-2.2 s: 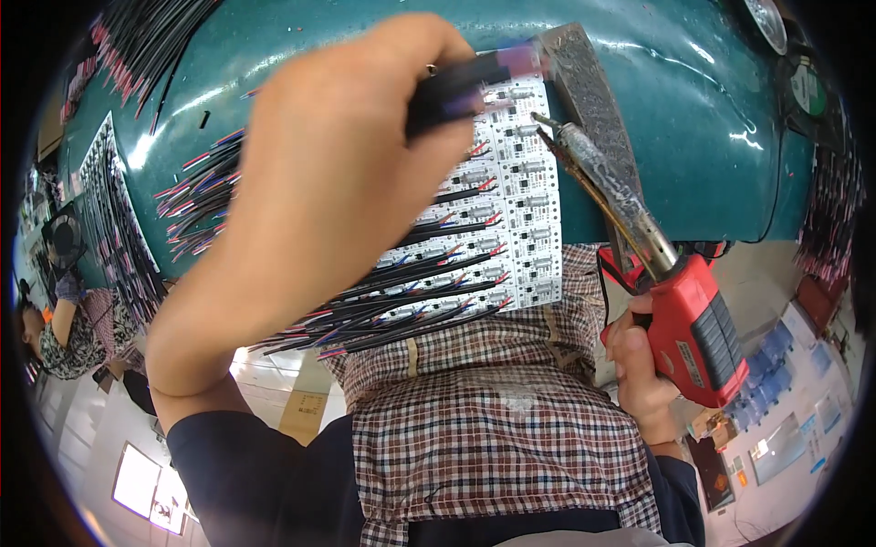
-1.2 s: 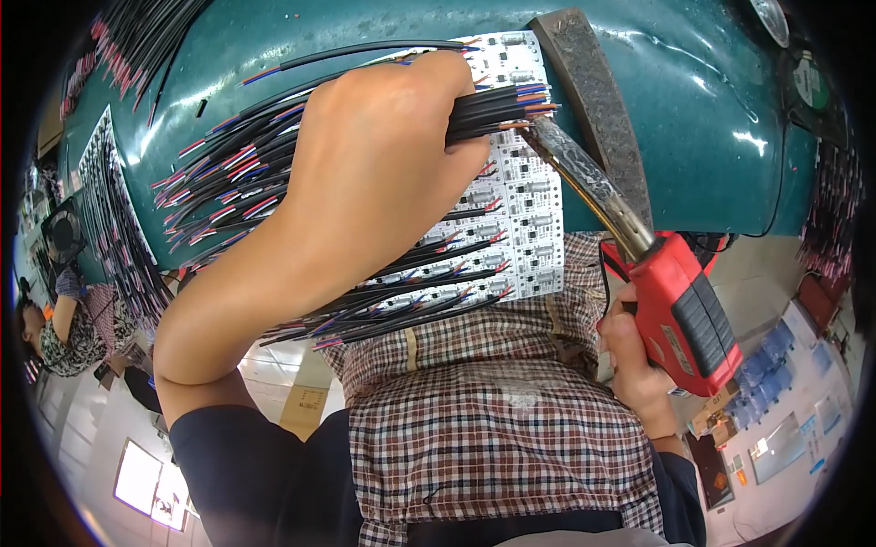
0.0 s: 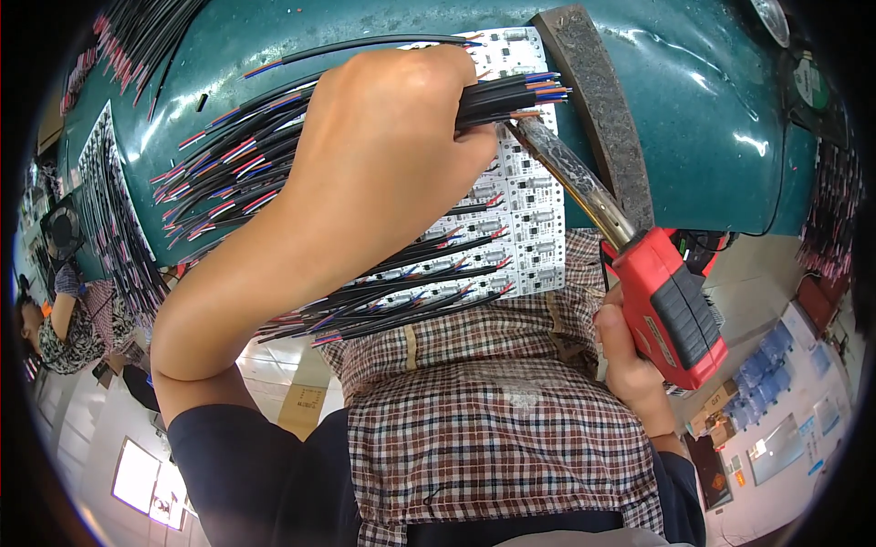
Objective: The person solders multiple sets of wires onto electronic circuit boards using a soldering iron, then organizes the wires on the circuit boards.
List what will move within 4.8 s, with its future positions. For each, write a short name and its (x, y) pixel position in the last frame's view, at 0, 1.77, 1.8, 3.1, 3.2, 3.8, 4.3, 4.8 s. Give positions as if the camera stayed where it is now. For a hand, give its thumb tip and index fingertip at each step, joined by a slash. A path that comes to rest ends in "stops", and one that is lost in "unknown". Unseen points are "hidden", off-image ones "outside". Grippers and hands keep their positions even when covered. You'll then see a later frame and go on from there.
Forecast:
red soldering gun: (657, 289) (647, 294) (647, 295) (659, 307) (659, 306) (667, 309) (648, 298) (672, 306)
bundle of black wires with blue and brown tips: (486, 101) (468, 131) (469, 133) (469, 118) (471, 117) (478, 126) (476, 112) (474, 98)
left hand: (479, 115)/(447, 103) (474, 142)/(440, 135) (472, 144)/(440, 136) (467, 140)/(439, 126) (469, 136)/(442, 124) (464, 142)/(441, 129) unknown
right hand: (587, 319)/(597, 295) (580, 324)/(589, 300) (579, 325)/(589, 301) (587, 334)/(596, 309) (585, 335)/(594, 309) (588, 336)/(598, 309) (580, 328)/(591, 301) (609, 321)/(611, 325)

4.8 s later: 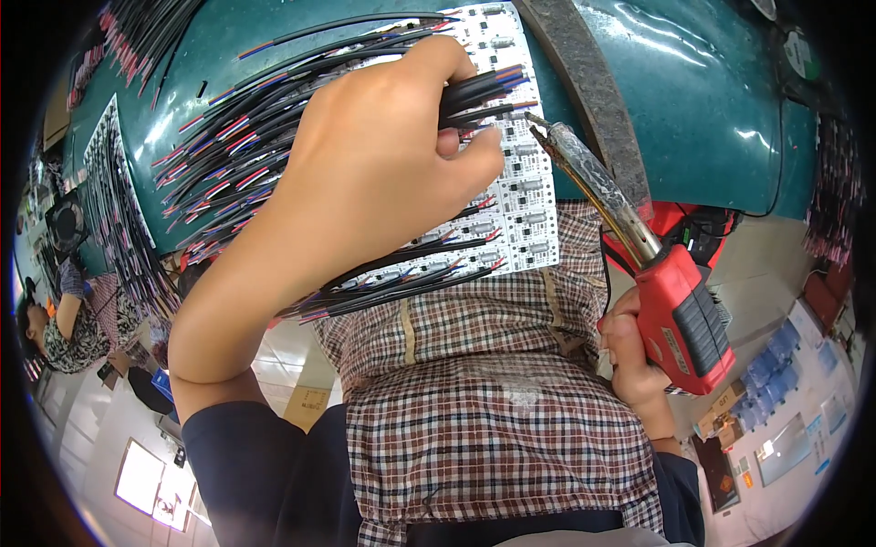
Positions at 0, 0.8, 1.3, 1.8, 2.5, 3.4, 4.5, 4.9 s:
red soldering gun: (676, 301) (661, 310) (648, 299) (651, 304) (664, 308) (652, 321) (644, 318) (658, 322)
bundle of black wires with blue and brown tips: (468, 93) (461, 148) (464, 147) (470, 138) (475, 137) (470, 177) (477, 172) (477, 172)
left hand: (472, 125)/(449, 102) (471, 151)/(445, 146) (467, 150)/(445, 141) (470, 149)/(449, 135) (473, 148)/(454, 131) (481, 178)/(457, 170) (481, 181)/(458, 163) (478, 182)/(461, 161)
right hand: (612, 317)/(614, 321) (594, 334)/(603, 313) (584, 324)/(592, 300) (586, 327)/(598, 306) (593, 332)/(603, 306) (589, 343)/(602, 315) (584, 342)/(596, 320) (591, 344)/(602, 323)

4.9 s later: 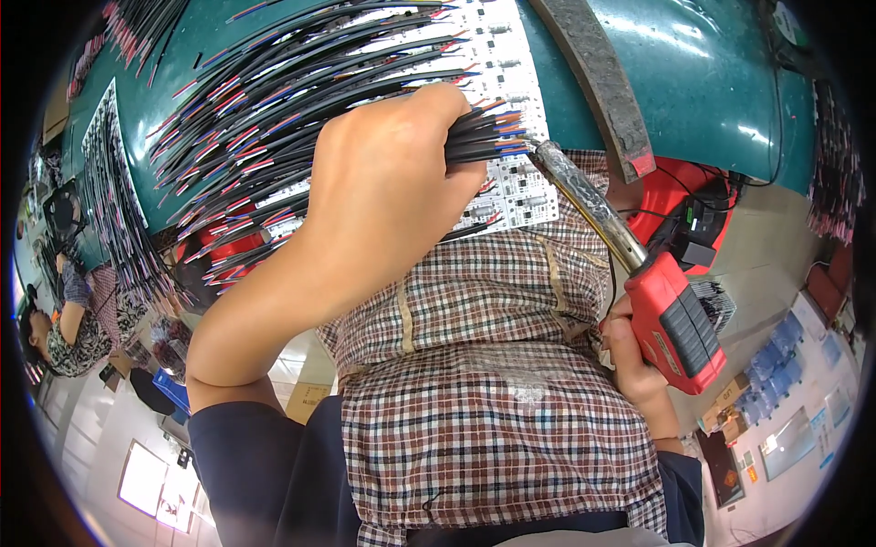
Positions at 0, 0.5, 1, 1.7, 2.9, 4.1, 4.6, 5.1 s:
bundle of black wires with blue and brown tips: (469, 138) (392, 65) (472, 180) (478, 171) (450, 133) (479, 155) (487, 158) (491, 158)
left hand: (471, 149)/(452, 127) (397, 74)/(401, 51) (486, 175)/(453, 177) (472, 178)/(453, 165) (464, 140)/(462, 140) (483, 167)/(463, 159) (483, 169)/(466, 159) (489, 176)/(473, 163)
right hand: (597, 328)/(607, 306) (615, 332)/(619, 316) (592, 335)/(603, 311) (590, 337)/(603, 312) (603, 341)/(613, 314) (594, 325)/(604, 301) (597, 329)/(607, 305) (596, 332)/(607, 313)

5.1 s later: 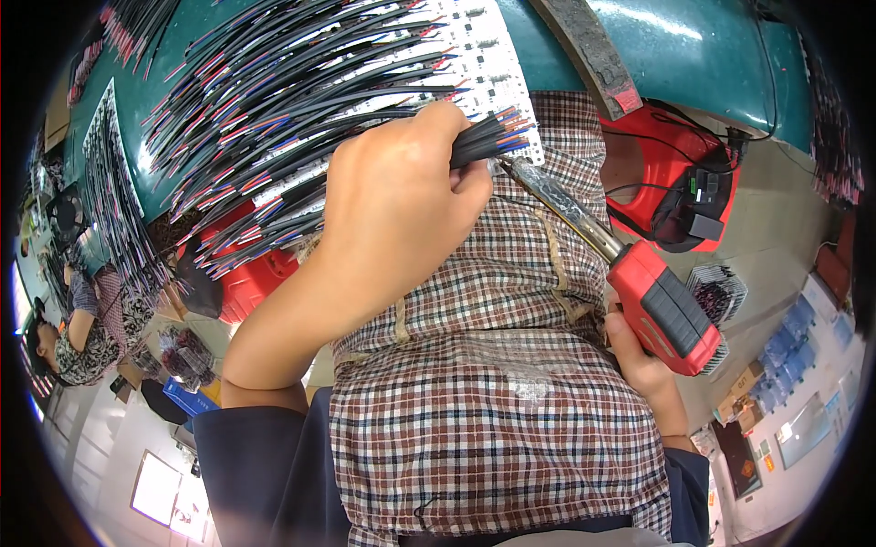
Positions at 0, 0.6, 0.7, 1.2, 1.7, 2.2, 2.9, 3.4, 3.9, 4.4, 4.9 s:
red soldering gun: (653, 293) (656, 297) (652, 295) (698, 286) (707, 253) (714, 228) (747, 210) (769, 133) (637, 30) (785, 160) (718, 152)
long dark gray metal bar: (586, 38) (586, 38) (586, 38) (586, 38) (586, 38) (586, 38) (586, 38) (586, 38) outside outside outside
left hand: (473, 161)/(455, 148) (475, 166)/(457, 154) (476, 167)/(455, 155) (455, 159)/(451, 133) outside (185, 7)/outside unknown
right hand: (596, 319)/(607, 299) (597, 323)/(608, 299) (597, 323)/(606, 298) (640, 300)/(638, 296) (653, 269)/(657, 248) (663, 254)/(670, 226) (685, 228)/(685, 208) (710, 136)/(729, 124) (610, 68)/(662, 26) (714, 198)/(712, 136) (648, 189)/(654, 167)

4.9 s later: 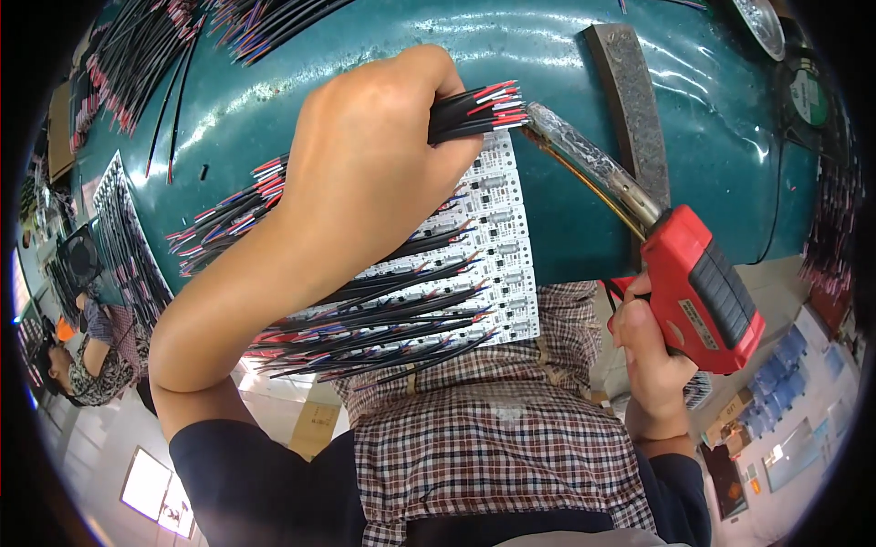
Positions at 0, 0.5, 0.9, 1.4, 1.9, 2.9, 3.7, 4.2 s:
red soldering gun: (688, 273) (688, 265) (696, 275) (694, 277) (695, 287) (714, 292) (697, 299) (677, 286)
bundle of black wires with red and white tips: (458, 115) (466, 114) (456, 105) (461, 100) (459, 91) (441, 47) (466, 128) (464, 123)
left hand: (460, 133)/(440, 100) (460, 126)/(436, 101) (470, 122)/(441, 100) (469, 120)/(442, 95) (481, 128)/(456, 103) (470, 47)/(437, 56) (480, 147)/(448, 133) (473, 148)/(440, 132)
right hand: (622, 303)/(634, 281) (625, 294)/(636, 278) (629, 304)/(639, 281) (628, 305)/(639, 284) (628, 316)/(638, 297) (648, 314)/(655, 289) (630, 327)/(644, 295) (617, 315)/(625, 298)

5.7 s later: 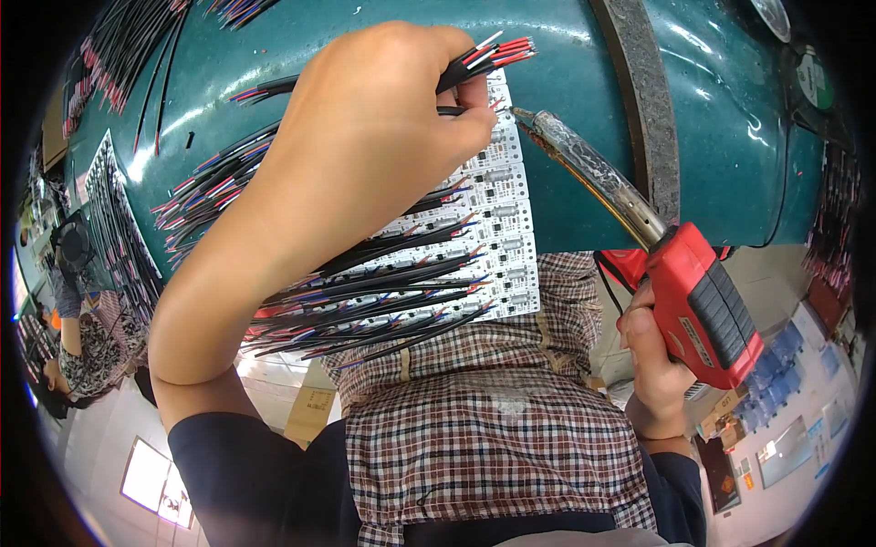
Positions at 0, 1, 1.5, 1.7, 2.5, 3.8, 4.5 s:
red soldering gun: (694, 289) (711, 295) (710, 300) (707, 301) (681, 295) stops
bundle of black wires with red and white tips: (463, 68) (448, 58) (450, 128) (452, 137) (455, 135) (459, 115) (463, 105)
left hand: (475, 107)/(445, 92) (482, 83)/(461, 78) (470, 132)/(455, 113) (475, 149)/(456, 138) (478, 146)/(453, 128) (470, 140)/(448, 126) (478, 139)/(452, 119)
right hand: (629, 311)/(640, 292) (642, 314)/(652, 294) (645, 316)/(652, 297) (640, 321)/(648, 299) (605, 327)/(623, 295) (620, 321)/(631, 300) (619, 326)/(629, 313)

